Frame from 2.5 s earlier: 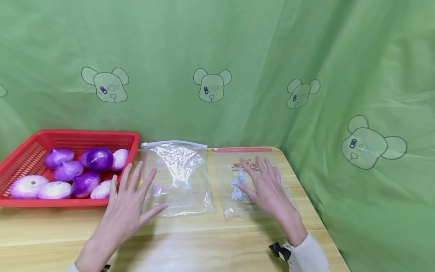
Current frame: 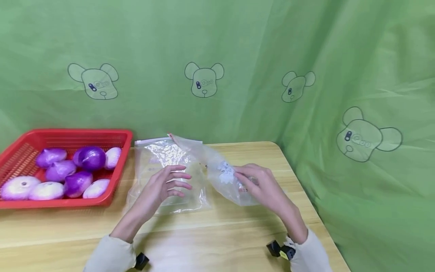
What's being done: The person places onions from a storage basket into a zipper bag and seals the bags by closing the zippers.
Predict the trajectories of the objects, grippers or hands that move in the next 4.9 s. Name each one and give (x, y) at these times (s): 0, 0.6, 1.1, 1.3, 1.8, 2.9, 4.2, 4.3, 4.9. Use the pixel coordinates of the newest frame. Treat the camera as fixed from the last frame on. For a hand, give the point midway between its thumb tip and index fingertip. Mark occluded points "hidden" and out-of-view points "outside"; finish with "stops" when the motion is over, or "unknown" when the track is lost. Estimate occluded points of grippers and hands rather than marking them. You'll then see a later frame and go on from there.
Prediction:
clear printed bag with red zipper: (219, 171) (217, 193) (213, 206) (211, 208) (206, 221) (205, 201) (196, 192) (197, 192) (193, 198)
left hand: (190, 166) (190, 178) (195, 186) (197, 188) (208, 198) (202, 196) (181, 188) (183, 190) (179, 190)
right hand: (244, 173) (245, 194) (247, 199) (233, 198) (204, 191) (212, 170) (243, 186) (244, 184) (218, 192)

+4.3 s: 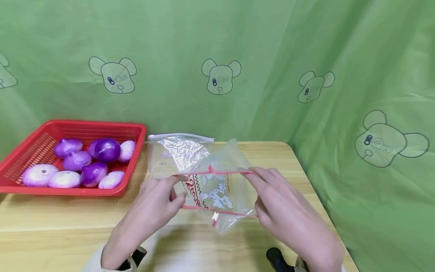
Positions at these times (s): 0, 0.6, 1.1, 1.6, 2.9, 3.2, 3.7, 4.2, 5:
clear printed bag with red zipper: (217, 189) (214, 194) (212, 188) (212, 183) stops
purple and white onion: (94, 174) (94, 174) (94, 174) (94, 174) (95, 169) (96, 169) (90, 165) (83, 157) (121, 139)
left hand: (198, 186) (193, 186) (193, 183) (151, 150) (110, 165) (109, 165) (101, 161) (96, 151) (128, 138)
right hand: (262, 183) (236, 190) (228, 173) stops

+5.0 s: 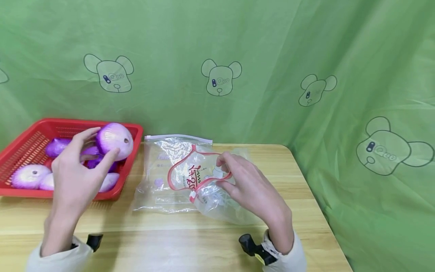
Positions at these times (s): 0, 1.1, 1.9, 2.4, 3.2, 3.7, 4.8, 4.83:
purple and white onion: (115, 141) (169, 178) hidden hidden hidden hidden hidden hidden
left hand: (123, 140) (183, 176) (185, 175) (173, 168) (142, 151) (128, 152) (119, 170) (119, 170)
right hand: (228, 175) (221, 181) (222, 180) (224, 178) (226, 178) stops

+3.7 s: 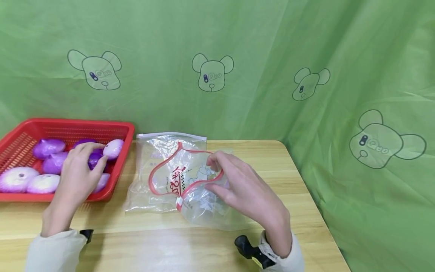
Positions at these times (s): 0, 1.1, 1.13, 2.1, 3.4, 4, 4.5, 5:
pale purple and white onion: (103, 182) (102, 183) (102, 183) (99, 178) (119, 153) (159, 169) (169, 179) (198, 188)
left hand: (118, 152) (110, 170) (110, 171) (116, 173) (135, 152) (168, 172) (181, 180) (181, 180)

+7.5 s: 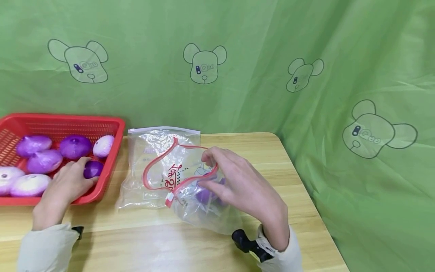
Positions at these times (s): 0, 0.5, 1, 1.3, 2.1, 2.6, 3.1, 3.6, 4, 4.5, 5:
clear printed bag with red zipper: (196, 187) (198, 186) (197, 187) (196, 188) (195, 191) (195, 193) (190, 193) (193, 190) (195, 192) (196, 196) (197, 196)
pale purple and white onion: (205, 190) (207, 190) (207, 191) (207, 192) (204, 191) (203, 190) (199, 184) (203, 177) (207, 179) (207, 183) (208, 183)
dark purple onion: (91, 170) (94, 163) (88, 155) (84, 150) (119, 152) (170, 167) (161, 167) (187, 185) (195, 199) (195, 210) (197, 205)
left hand: (108, 167) (105, 163) (103, 153) (102, 149) (141, 157) (178, 176) (176, 177) (179, 187) (187, 198) (170, 190) (114, 154)
right hand: (212, 172) (215, 172) (213, 171) (213, 171) (212, 174) (210, 177) (204, 176) (209, 173) (211, 174) stops

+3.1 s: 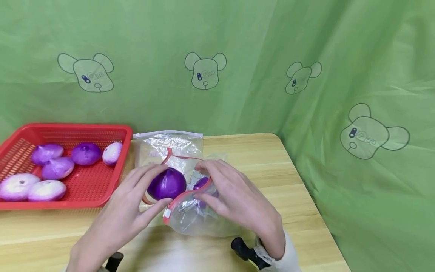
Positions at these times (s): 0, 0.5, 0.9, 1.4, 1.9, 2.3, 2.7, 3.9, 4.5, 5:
clear printed bag with red zipper: (194, 196) (196, 194) (198, 195) (199, 199) (200, 199) (206, 198) (208, 196) (205, 197) stops
pale purple and white onion: (202, 188) (205, 181) (209, 183) (209, 187) (210, 186) (217, 186) (219, 185) (216, 186) stops
dark purple onion: (167, 184) (190, 195) (194, 196) (193, 200) (195, 199) (201, 197) stops
small white and purple onion: (113, 153) (113, 153) (113, 153) (113, 153) (113, 153) (113, 153) (113, 153) (114, 156) (112, 161) (105, 162)
left hand: (180, 182) (183, 191) (191, 201) (174, 194) (122, 161) (112, 161) (122, 157) (131, 156) (127, 161) (118, 159)
right hand: (206, 181) (210, 178) (213, 178) (214, 178) (216, 178) (223, 177) (225, 176) (222, 176) stops

